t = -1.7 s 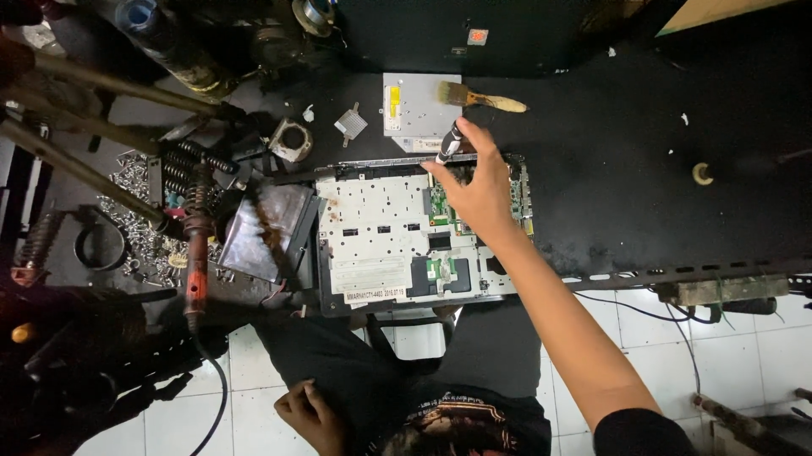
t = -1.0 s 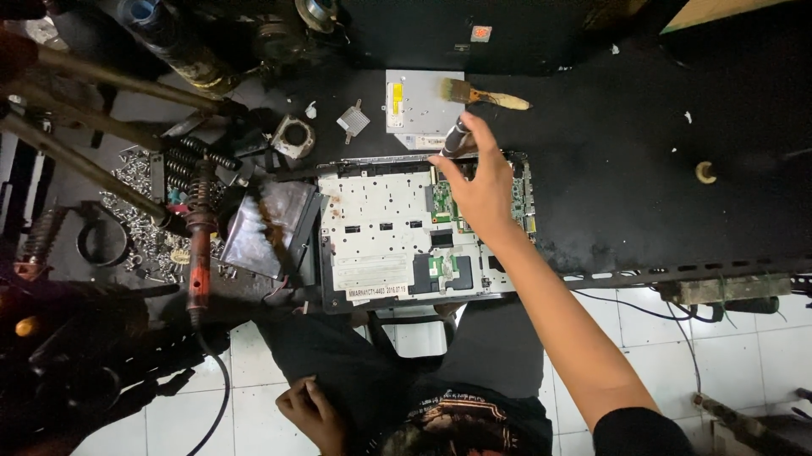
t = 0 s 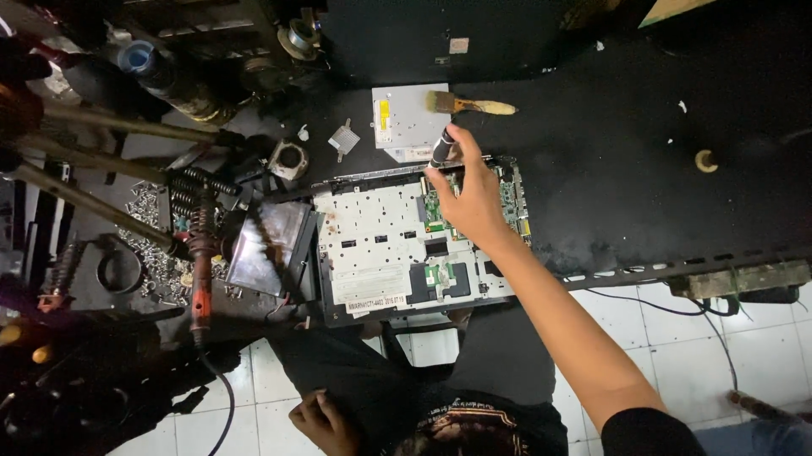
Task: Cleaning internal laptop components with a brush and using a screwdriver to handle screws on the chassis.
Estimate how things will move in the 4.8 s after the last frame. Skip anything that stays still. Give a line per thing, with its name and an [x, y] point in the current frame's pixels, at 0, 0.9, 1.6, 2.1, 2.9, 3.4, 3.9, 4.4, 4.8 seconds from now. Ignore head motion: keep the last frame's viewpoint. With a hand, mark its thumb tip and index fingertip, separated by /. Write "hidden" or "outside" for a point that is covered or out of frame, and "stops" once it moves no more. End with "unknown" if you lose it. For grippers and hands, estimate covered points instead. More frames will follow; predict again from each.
black and white screwdriver: [441, 149] [431, 153] [438, 151] [435, 151] [434, 153] [434, 156] [436, 154] [534, 150] [525, 259]
left hand: [320, 398]/[322, 391] [320, 395]/[324, 392] [321, 397]/[323, 392] [321, 397]/[323, 392] [321, 399]/[322, 393] [320, 398]/[324, 392] [320, 398]/[324, 391] [321, 395]/[321, 389] [442, 328]/[450, 296]
right hand: [427, 174]/[450, 129] [415, 177]/[434, 134] [422, 174]/[448, 127] [419, 175]/[441, 133] [429, 175]/[441, 133] [422, 177]/[439, 138] [414, 179]/[444, 130] [491, 174]/[598, 121] [490, 288]/[567, 228]

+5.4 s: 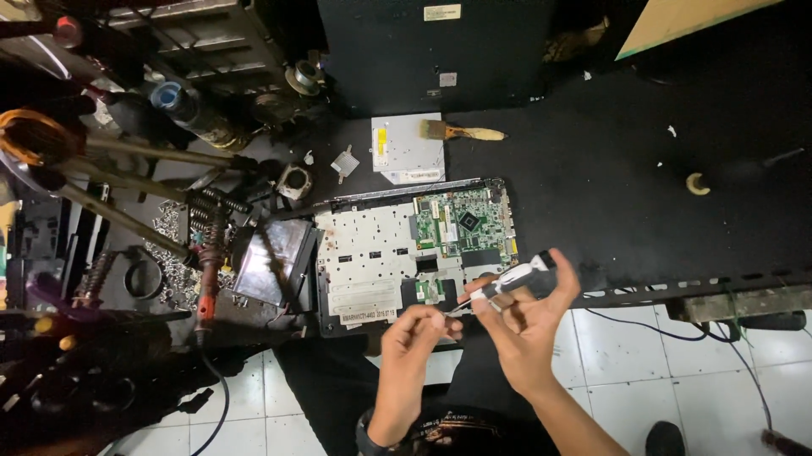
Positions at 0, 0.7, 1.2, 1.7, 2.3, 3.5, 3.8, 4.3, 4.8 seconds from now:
black and white screwdriver: [505, 280] [539, 248] [536, 250] [548, 227] [547, 157] [510, 162] [516, 161] [521, 157] [526, 158]
left hand: [440, 318]/[449, 321] [370, 142]/[376, 144] [370, 139]/[372, 146] [399, 269]/[405, 262] [336, 392]/[315, 392] [332, 394]/[312, 397] stops
right hand: [477, 302]/[538, 259] [516, 264]/[577, 233] [512, 265]/[577, 233] [517, 246]/[582, 214] [517, 168]/[585, 139] [505, 174]/[519, 145] [504, 173]/[527, 144] [507, 173]/[534, 138] [509, 173]/[546, 138]

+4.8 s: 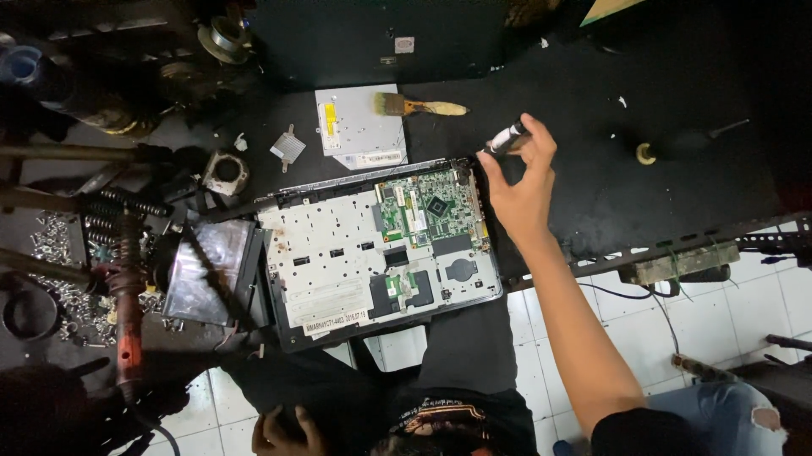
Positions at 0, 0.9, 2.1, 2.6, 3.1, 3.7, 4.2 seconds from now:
black and white screwdriver: [502, 139] [499, 143] [504, 143] [499, 145] [500, 139] [537, 146] [562, 251]
left hand: [300, 409]/[278, 411] [299, 409]/[279, 411] [300, 408]/[278, 413] [300, 407]/[277, 414] [298, 408]/[277, 412] [299, 408]/[280, 413] [448, 331]/[447, 315]
right hand: [483, 156]/[524, 118] [488, 155]/[519, 122] [478, 157]/[525, 122] [469, 163]/[523, 125] [483, 158]/[522, 122] [511, 152]/[584, 123] [538, 269]/[623, 221]

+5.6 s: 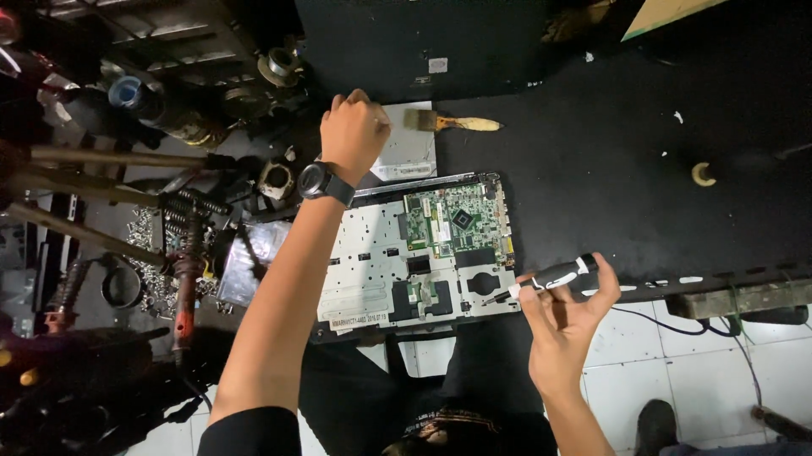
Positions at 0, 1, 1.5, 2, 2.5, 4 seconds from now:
black and white screwdriver: [547, 279] [589, 241] [477, 243] [555, 240] [512, 275] [515, 204]
left hand: [371, 126]/[382, 132] [355, 391]/[367, 390] [316, 403]/[293, 401] stops
right hand: [524, 293]/[590, 260] [564, 248]/[636, 225] [464, 251]/[498, 227] [542, 237]/[595, 223] [494, 281]/[530, 254] [496, 208]/[533, 195]

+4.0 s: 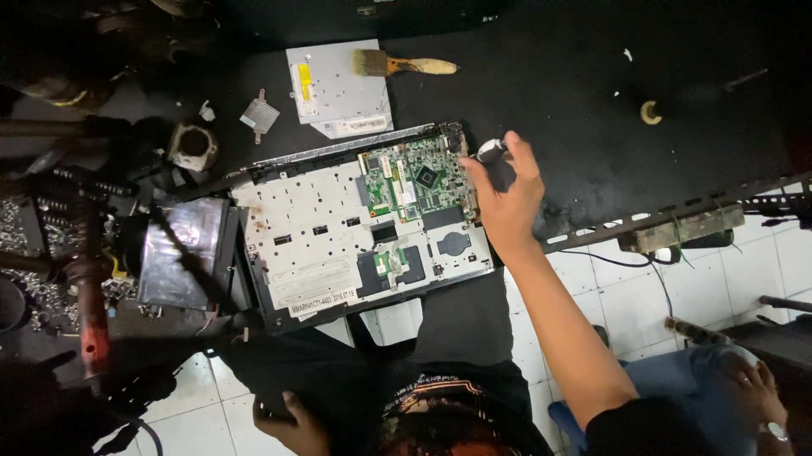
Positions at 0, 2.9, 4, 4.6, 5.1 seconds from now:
black and white screwdriver: [488, 153] [490, 143] [489, 149] [510, 147] [491, 231]
left hand: [285, 394]/[258, 399] [286, 390]/[257, 402] [286, 390]/[256, 401] [285, 391]/[256, 404] [372, 357]/[379, 336]
right hand: [466, 161]/[511, 142] [471, 164]/[516, 124] [462, 165]/[514, 124] [483, 162]/[549, 129] [472, 254]/[544, 193]

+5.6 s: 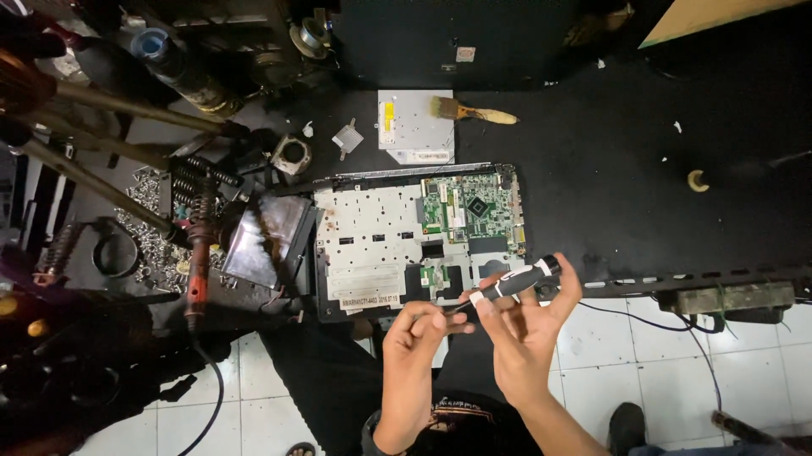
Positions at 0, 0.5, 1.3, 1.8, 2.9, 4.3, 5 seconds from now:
black and white screwdriver: [507, 285] [536, 259] [506, 263] [516, 273] [300, 393] stops
wooden-handled paintbrush: [472, 113] [472, 113] [472, 113] [472, 113] [537, 107] [473, 153] [483, 203]
left hand: [440, 313]/[446, 319] [407, 168]/[411, 167] [376, 111]/[396, 112] [468, 235]/[481, 218] [308, 389]/[298, 388] stops
right hand: [482, 305]/[551, 260] [507, 273]/[573, 243] [481, 279]/[531, 248] [502, 288]/[543, 255] [551, 109]/[556, 100] [474, 153]/[477, 150] [482, 201]/[483, 198]

